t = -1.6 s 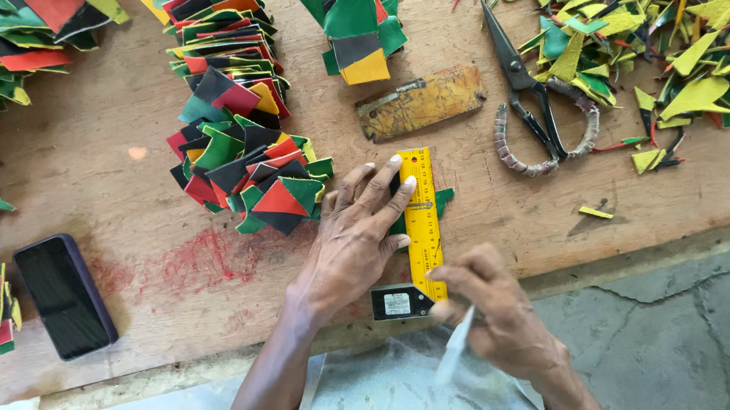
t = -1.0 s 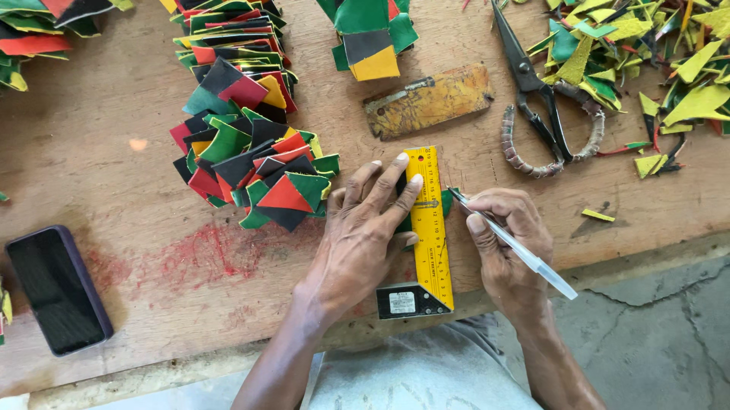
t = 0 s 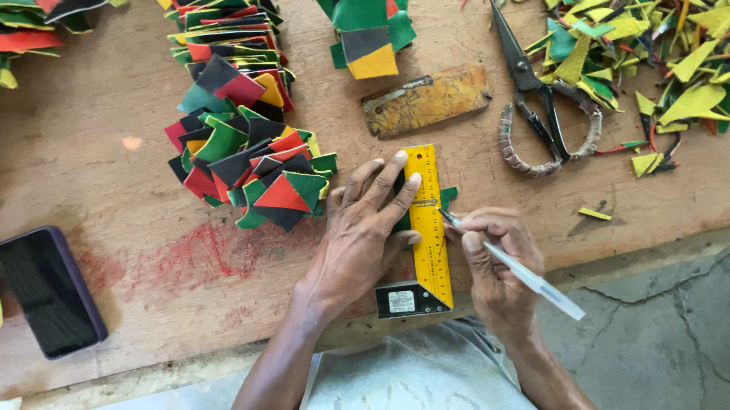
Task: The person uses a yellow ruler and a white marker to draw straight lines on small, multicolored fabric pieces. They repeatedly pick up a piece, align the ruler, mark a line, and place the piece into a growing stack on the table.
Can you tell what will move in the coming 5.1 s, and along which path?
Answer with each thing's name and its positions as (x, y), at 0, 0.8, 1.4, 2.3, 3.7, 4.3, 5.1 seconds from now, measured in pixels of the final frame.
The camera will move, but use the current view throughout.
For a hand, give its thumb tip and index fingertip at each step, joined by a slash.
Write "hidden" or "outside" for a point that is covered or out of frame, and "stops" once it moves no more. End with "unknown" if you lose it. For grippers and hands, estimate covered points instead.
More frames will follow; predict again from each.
yellow try-square ruler: (428, 229) (431, 225) (431, 225) (430, 226) (487, 213) stops
white marker pen: (510, 263) (512, 245) (512, 241) (443, 335) (475, 313) (473, 311) (469, 305)
patchwork piece with pointed green panel: (408, 211) (415, 205) (413, 205) (415, 211) (423, 147) (422, 147) (444, 193)
left hand: (415, 239)/(413, 180) (420, 238)/(415, 176) (424, 237)/(414, 177) (419, 223)/(420, 174) (405, 116)/(404, 103) (407, 116)/(401, 94) (434, 214)/(422, 153)
right hand: (467, 235)/(466, 227) (474, 217)/(468, 210) (473, 213)/(468, 206) (439, 308)/(422, 276) (450, 308)/(466, 259) (448, 308)/(463, 258) (452, 299)/(463, 256)

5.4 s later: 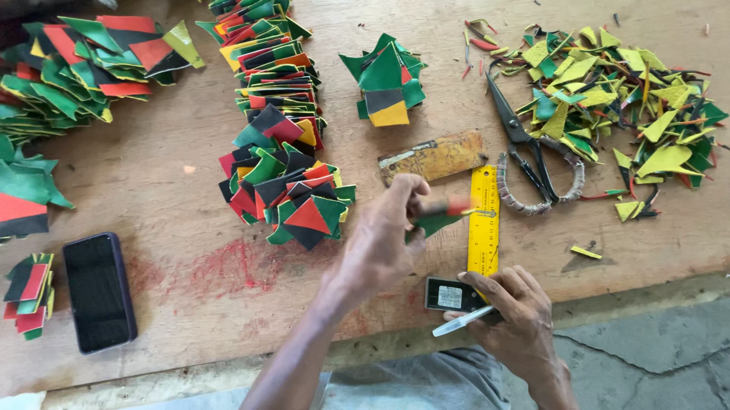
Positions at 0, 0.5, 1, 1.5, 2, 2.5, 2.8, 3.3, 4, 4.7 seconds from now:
yellow try-square ruler: (484, 233) (482, 234) (483, 233) (485, 236) (484, 233) (482, 233) (484, 235) (485, 234) (422, 252) (423, 249)
white marker pen: (469, 319) (468, 318) (470, 319) (472, 320) (473, 320) (471, 321) (471, 323) (472, 324) (419, 360) (423, 354)
patchwork piece with pointed green panel: (437, 216) (392, 116) (395, 75) (386, 82) stops
patchwork piece with red triangle: (309, 221) (309, 221) (309, 221) (309, 221) (316, 217) (317, 217) (314, 234) (404, 219) (414, 226) (413, 226)
left hand: (423, 236)/(422, 192) (392, 99)/(407, 71) (390, 126)/(393, 25) (417, 180)/(432, 148) (328, 222)/(332, 195) (326, 238)/(327, 201) (309, 240)/(314, 237) (396, 232)/(403, 188) (400, 251)/(405, 198) (399, 252)/(413, 213)
right hand: (450, 315)/(463, 273) (450, 316)/(461, 272) (448, 316)/(462, 273) (453, 315)/(466, 276) (451, 315)/(465, 273) (449, 315)/(463, 274) (449, 316)/(465, 277) (458, 319)/(464, 275) (409, 344)/(407, 300) (413, 340)/(410, 296)

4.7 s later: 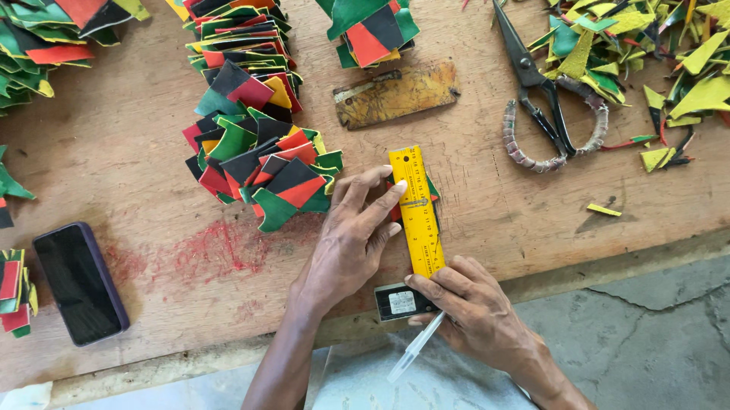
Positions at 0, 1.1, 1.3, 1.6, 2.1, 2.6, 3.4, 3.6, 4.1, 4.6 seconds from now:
yellow try-square ruler: (420, 225) (421, 224) (421, 225) (421, 225) (420, 224) (417, 226) (415, 225) (415, 226) (417, 226) (490, 193)
white marker pen: (423, 338) (426, 337) (427, 337) (427, 337) (430, 337) (497, 206) (496, 218) (496, 234) (533, 285) (472, 277)
left hand: (393, 230)/(406, 186) (394, 228)/(406, 186) (394, 229)/(406, 185) (395, 229)/(405, 189) (413, 236)/(401, 189) (414, 237)/(399, 185) (413, 237)/(406, 185) (414, 237)/(405, 186) (414, 241)/(407, 190) (400, 233)/(387, 182)
right hand: (413, 321)/(407, 277) (415, 322)/(410, 277) (415, 323)/(411, 278) (416, 323)/(411, 277) (418, 328)/(412, 278) (456, 197)/(450, 184) (454, 205)/(448, 198) (452, 219)/(449, 210) (475, 288)/(454, 271) (468, 286)/(472, 242)

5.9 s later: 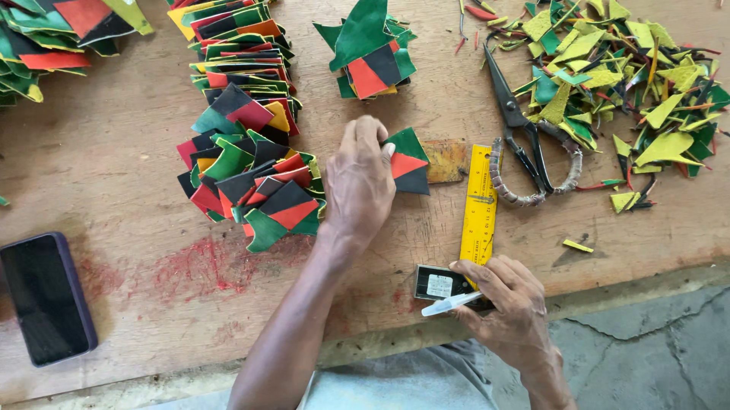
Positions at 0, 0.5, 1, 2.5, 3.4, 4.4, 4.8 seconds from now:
patchwork piece with red triangle: (401, 164) (402, 162) (403, 156) (404, 157) (407, 160) (410, 172) (407, 214)
left hand: (389, 146)/(380, 139) (412, 190)/(399, 150) (411, 189)/(405, 145) (392, 186)/(409, 150) (400, 184)/(385, 90) (403, 190)/(412, 136) (386, 220)/(367, 203)

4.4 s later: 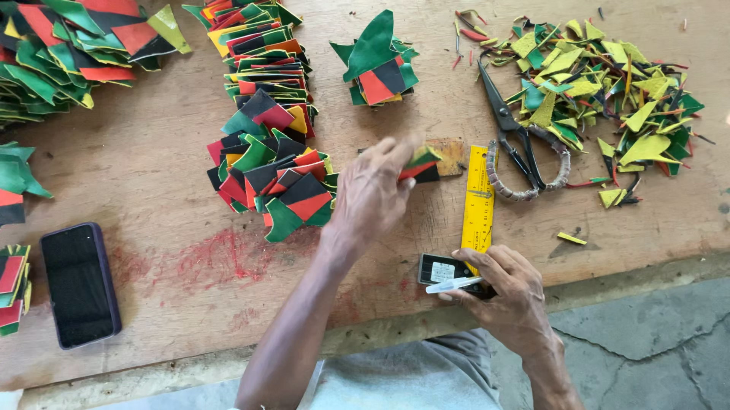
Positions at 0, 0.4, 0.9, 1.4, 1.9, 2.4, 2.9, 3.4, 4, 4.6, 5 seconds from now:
yellow try-square ruler: (478, 214) (481, 214) (479, 214) (476, 227) (428, 242) (427, 239) stops
white marker pen: (459, 284) (462, 284) (462, 288) (462, 319) (416, 342) (413, 339) (410, 335) stops
patchwork piece with red triangle: (415, 166) (412, 206) (422, 213) (417, 217) (414, 211) (418, 207) (416, 207) stops
left hand: (409, 184)/(417, 133) (393, 212)/(375, 196) (413, 252)/(427, 201) (409, 247)/(413, 189) (411, 242)/(409, 177) (403, 233)/(413, 184) (401, 228)/(415, 187) (390, 228)/(418, 192) (391, 230)/(419, 193) (390, 229)/(419, 194) (417, 238)/(416, 194)
right hand: (445, 297)/(458, 252) (451, 295)/(461, 251) (459, 293)/(460, 252) (448, 309)/(458, 268) (414, 330)/(416, 289) (410, 329)/(411, 286) (408, 327)/(410, 285) (406, 326)/(411, 284) (403, 324)/(410, 284) (405, 324)/(411, 283) (423, 331)/(415, 288)

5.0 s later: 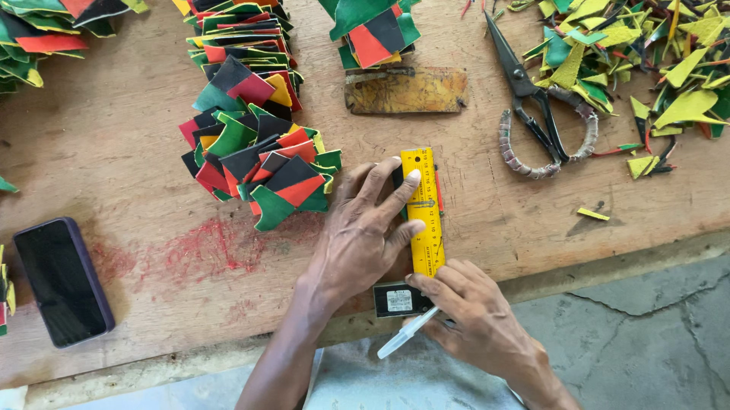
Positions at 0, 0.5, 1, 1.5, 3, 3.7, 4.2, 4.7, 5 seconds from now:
yellow try-square ruler: (424, 225) (424, 230) (422, 228) (424, 228) (494, 214) (499, 207) stops
white marker pen: (412, 329) (511, 209) (496, 205) (464, 327) (469, 292) (479, 290) stops
patchwork piece with red triangle: (409, 194) (410, 196) (407, 195) (409, 195) (410, 160) (404, 167) (404, 165) (407, 168) (403, 118)
left hand: (417, 231)/(415, 182) (421, 237)/(414, 178) (420, 235)/(413, 177) (414, 232)/(416, 177) (398, 148)/(404, 135) (399, 150)/(405, 137) (396, 139)/(403, 138) (399, 144)/(406, 141) (388, 78)/(390, 77)
right hand: (425, 325)/(415, 281) (467, 196)/(464, 183) (457, 190)/(452, 180) (445, 296)/(431, 282) (465, 304)/(471, 259) (464, 292)/(471, 248) (461, 292)/(470, 248) (471, 296)/(473, 251) (475, 297)/(473, 254)

